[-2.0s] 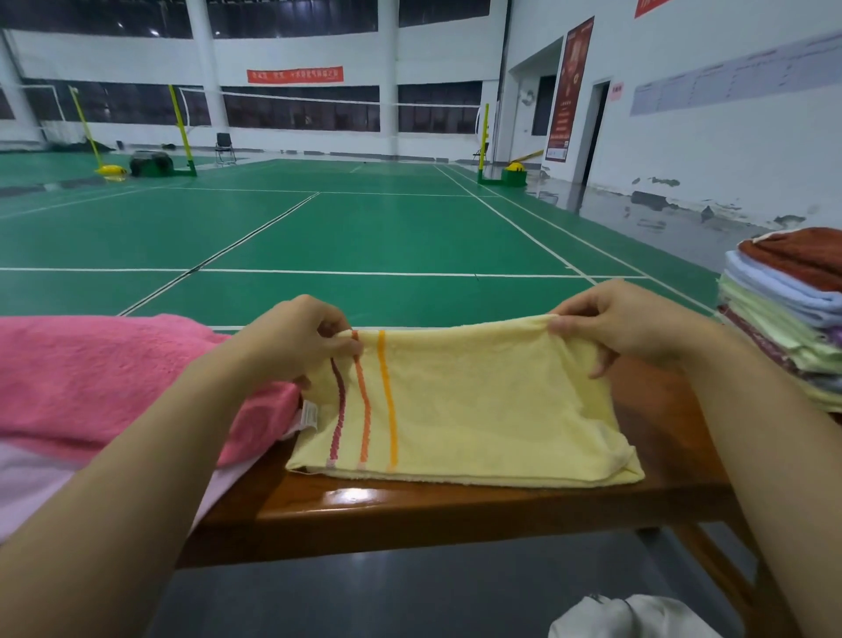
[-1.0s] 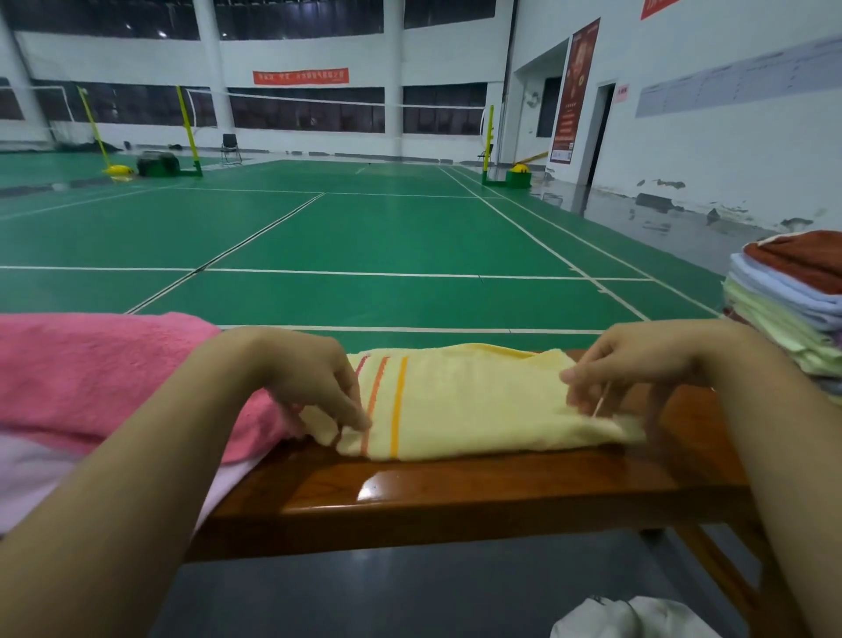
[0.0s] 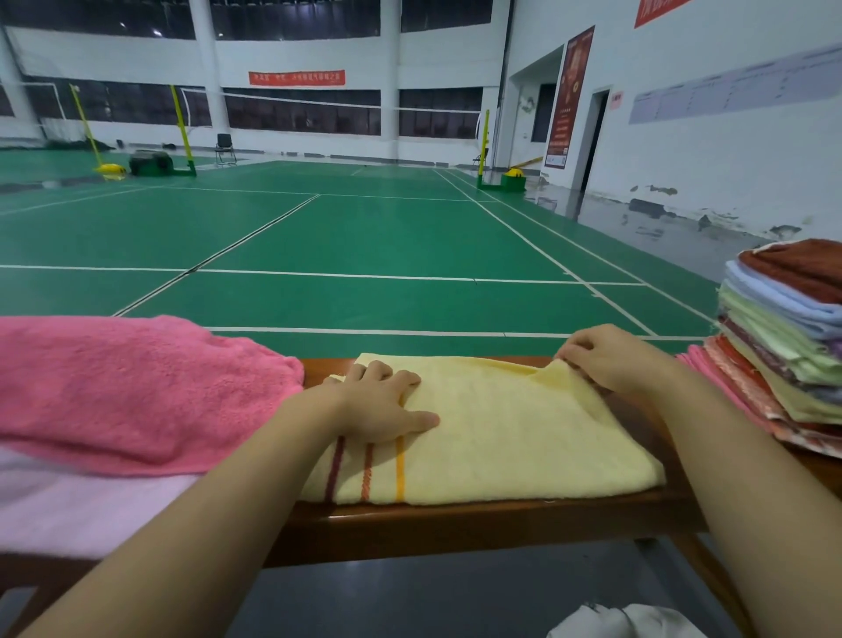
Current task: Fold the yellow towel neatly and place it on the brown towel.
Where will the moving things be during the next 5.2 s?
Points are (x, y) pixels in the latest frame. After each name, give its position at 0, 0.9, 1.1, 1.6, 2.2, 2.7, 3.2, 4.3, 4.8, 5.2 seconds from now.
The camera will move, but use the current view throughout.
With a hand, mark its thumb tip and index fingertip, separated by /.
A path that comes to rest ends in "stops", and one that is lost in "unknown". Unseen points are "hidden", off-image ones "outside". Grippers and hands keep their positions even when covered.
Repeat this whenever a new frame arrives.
yellow striped towel: (480, 429) (473, 428) (471, 429) (471, 429) (473, 400) (482, 421) (466, 420) (475, 441) (471, 424) (468, 432)
left hand: (438, 414)/(417, 375) (410, 385)/(386, 365) (390, 386)/(359, 372) (388, 395)/(371, 371) (386, 326)/(370, 325) (453, 379)/(444, 352) (451, 397)/(420, 363) (434, 383)/(391, 400) (426, 364)/(420, 341) (410, 385)/(426, 368)
right hand: (566, 355)/(557, 369) (564, 334)/(563, 334) (546, 360)/(574, 381) (551, 367)/(552, 367) (566, 336)/(551, 345) (543, 343)/(540, 347) (524, 368)/(525, 353) (499, 400)/(547, 397) (502, 381)/(521, 339) (476, 402)/(479, 376)

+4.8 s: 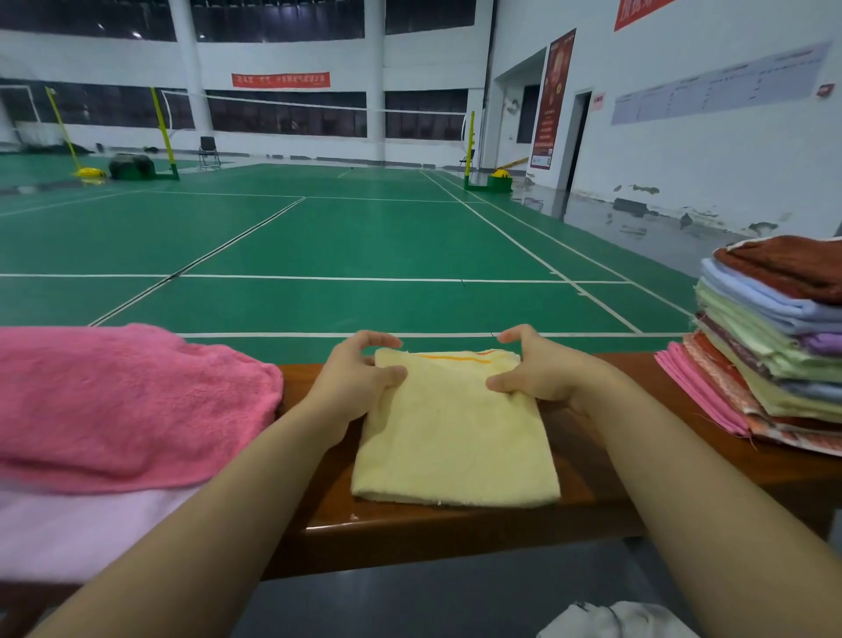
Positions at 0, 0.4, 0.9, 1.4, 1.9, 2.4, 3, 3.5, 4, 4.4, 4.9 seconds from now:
yellow striped towel: (454, 428) (449, 436) (448, 393) (420, 317) (414, 422) (407, 448) (399, 466) (422, 424) (444, 412) (593, 302) outside
left hand: (406, 368)/(401, 344) (391, 390)/(407, 373) (392, 334)/(400, 303) (354, 260)/(381, 241) (370, 304)/(359, 278) (375, 395)/(339, 400) (339, 418)/(321, 396) (377, 375)/(356, 359) (415, 354)/(384, 358) (526, 271)/(525, 281) (777, 213)/(718, 210)
right hand: (483, 383)/(503, 340) (457, 405)/(461, 379) (466, 366)/(472, 331) (448, 278)/(482, 266) (463, 350)/(487, 343) (393, 453)/(403, 427) (389, 369)/(410, 375) (443, 381)/(465, 390) (464, 359)/(472, 358) (611, 248)/(617, 249) outside

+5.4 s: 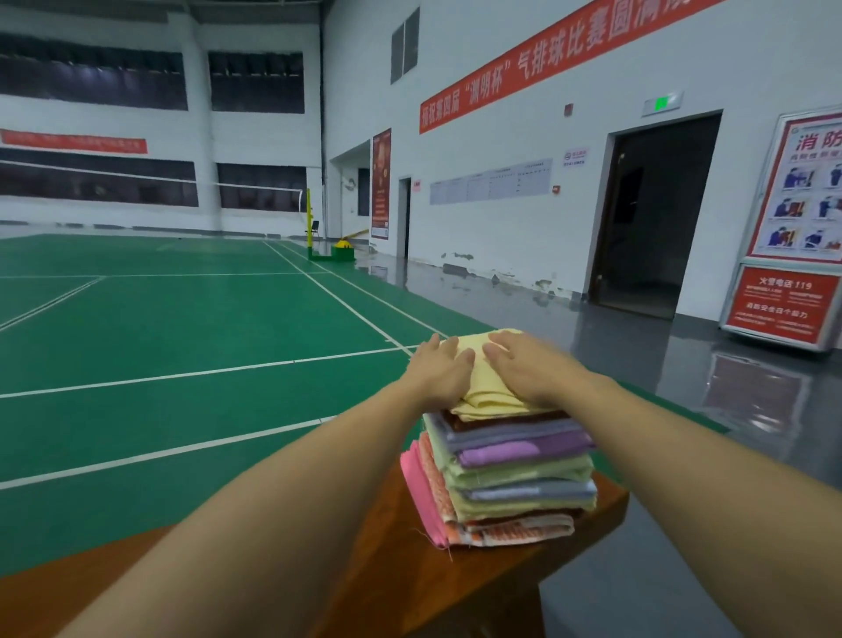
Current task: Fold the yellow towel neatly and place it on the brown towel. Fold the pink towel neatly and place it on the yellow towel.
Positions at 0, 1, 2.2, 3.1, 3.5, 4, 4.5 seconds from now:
yellow striped towel: (489, 379) hidden (484, 362) stops
right hand: (487, 343)/(489, 336) outside (165, 537)/(215, 563) (124, 544)/(185, 519) (163, 469)/(207, 476) (190, 387)/(241, 414) (130, 489)/(190, 491)

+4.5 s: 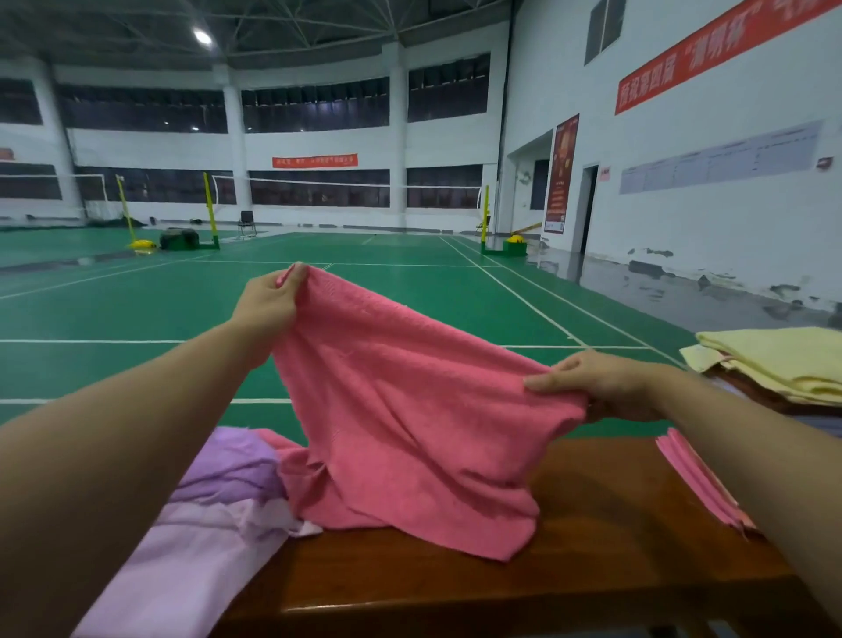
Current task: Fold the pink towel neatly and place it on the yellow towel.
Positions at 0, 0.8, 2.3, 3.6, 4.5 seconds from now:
pink towel: (414, 414) (389, 340) (422, 516) (420, 539) (484, 510)
left hand: (304, 260)/(313, 292) (233, 213)/(243, 248) (435, 481)/(428, 468) (489, 541)/(469, 492) (653, 506)/(659, 498)
right hand: (518, 394)/(538, 408) (520, 277)/(559, 309) (585, 482)/(608, 477) (701, 492)/(691, 548) (733, 408)/(680, 409)

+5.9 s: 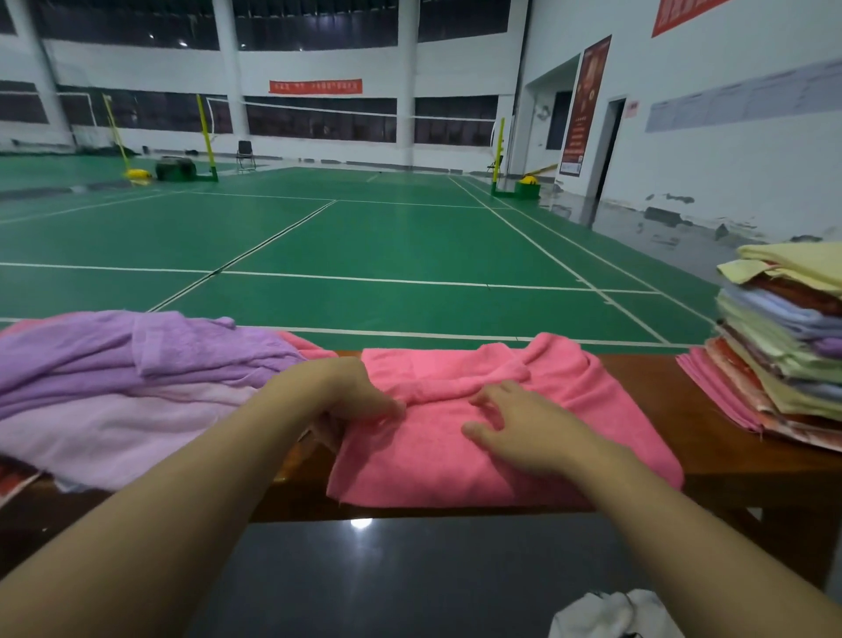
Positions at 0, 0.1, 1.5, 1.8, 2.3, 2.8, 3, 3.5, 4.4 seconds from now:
pink towel: (493, 428) (492, 431) (473, 439) (470, 434) (477, 426) (482, 424) (479, 425) (485, 420) (473, 368)
left hand: (403, 407)/(352, 418) (409, 378)/(360, 398) (374, 348)/(362, 329) (424, 354)/(423, 344) (440, 398)/(440, 361) (402, 386)/(404, 368) (384, 401)/(388, 377) (383, 389)/(377, 382) (366, 316)/(372, 313)
right hand: (464, 422)/(471, 408) (478, 392)/(495, 412) (456, 312)/(447, 322) (474, 351)/(463, 354) (503, 389)/(497, 372) (537, 374)/(528, 361) (561, 406)/(544, 381) (566, 400)/(560, 392) (581, 325)/(570, 325)

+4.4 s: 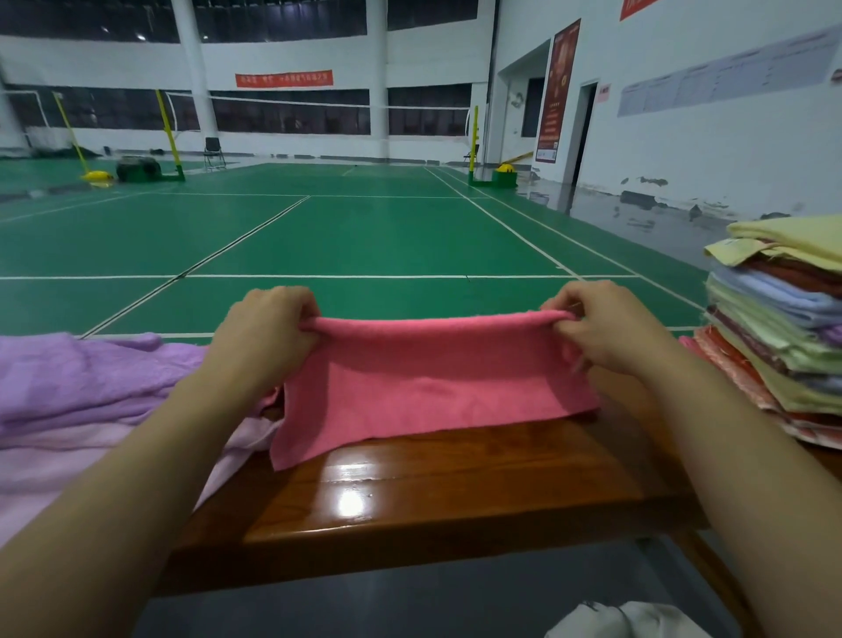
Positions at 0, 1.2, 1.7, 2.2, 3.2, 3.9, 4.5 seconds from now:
pink towel: (437, 379) (450, 423) (442, 399) (443, 400) (480, 471) (469, 470) (454, 401)
left hand: (309, 325)/(316, 321) (396, 369)/(391, 367) (399, 377)/(391, 361) (389, 376)/(385, 376) (422, 413)/(403, 403) (412, 445)/(405, 404) (400, 321)/(382, 330)
right hand: (558, 322)/(546, 322) (528, 374)/(539, 375) (512, 382)/(513, 354) (527, 379)/(533, 387) (487, 423)/(472, 422) (488, 452)/(465, 400) (477, 337)/(479, 325)

